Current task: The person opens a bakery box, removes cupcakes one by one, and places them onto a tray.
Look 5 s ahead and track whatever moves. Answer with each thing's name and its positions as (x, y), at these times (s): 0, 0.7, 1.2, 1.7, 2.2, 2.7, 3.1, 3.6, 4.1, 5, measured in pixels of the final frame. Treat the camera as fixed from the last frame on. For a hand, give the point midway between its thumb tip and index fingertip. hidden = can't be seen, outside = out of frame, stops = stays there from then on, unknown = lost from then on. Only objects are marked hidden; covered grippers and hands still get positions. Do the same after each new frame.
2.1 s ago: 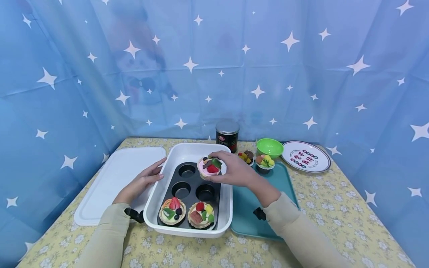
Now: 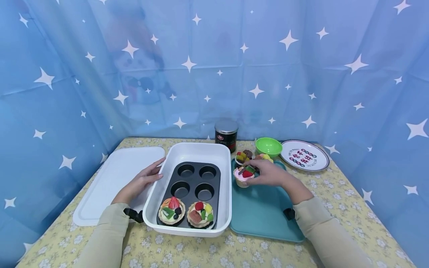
right hand: (248, 175) (248, 174) (249, 175) (249, 175) (249, 173) (246, 169) (233, 172) (212, 190) (206, 203) (205, 214)

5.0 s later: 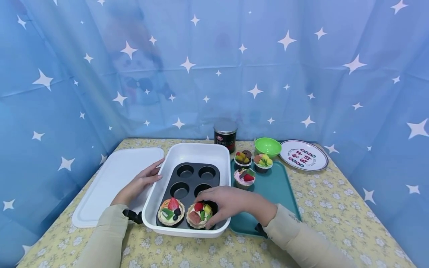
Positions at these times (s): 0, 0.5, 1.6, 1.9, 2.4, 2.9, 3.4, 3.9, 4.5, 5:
cream cupcake with red and yellow fruit: (200, 215) (200, 215) (200, 216) (200, 216) (199, 215) (200, 208) (211, 194) (228, 184) (254, 172) (268, 172)
right hand: (204, 215) (204, 217) (204, 217) (204, 217) (203, 216) (205, 208) (216, 195) (233, 186) (260, 173) (274, 170)

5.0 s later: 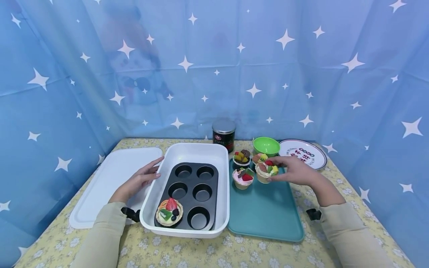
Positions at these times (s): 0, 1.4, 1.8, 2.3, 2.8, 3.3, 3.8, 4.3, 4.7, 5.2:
right hand: (272, 170) (271, 178) (272, 174) (271, 169) (238, 175) (185, 200) (172, 211) stops

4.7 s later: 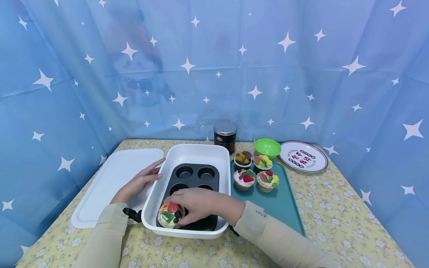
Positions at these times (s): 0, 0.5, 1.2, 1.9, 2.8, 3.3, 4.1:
cream cupcake with strawberry and blueberries: (171, 214) (171, 215) (172, 203) (190, 193) (221, 184) (244, 184) (243, 199)
right hand: (174, 214) (174, 215) (176, 204) (193, 193) (226, 185) (247, 183) (247, 197)

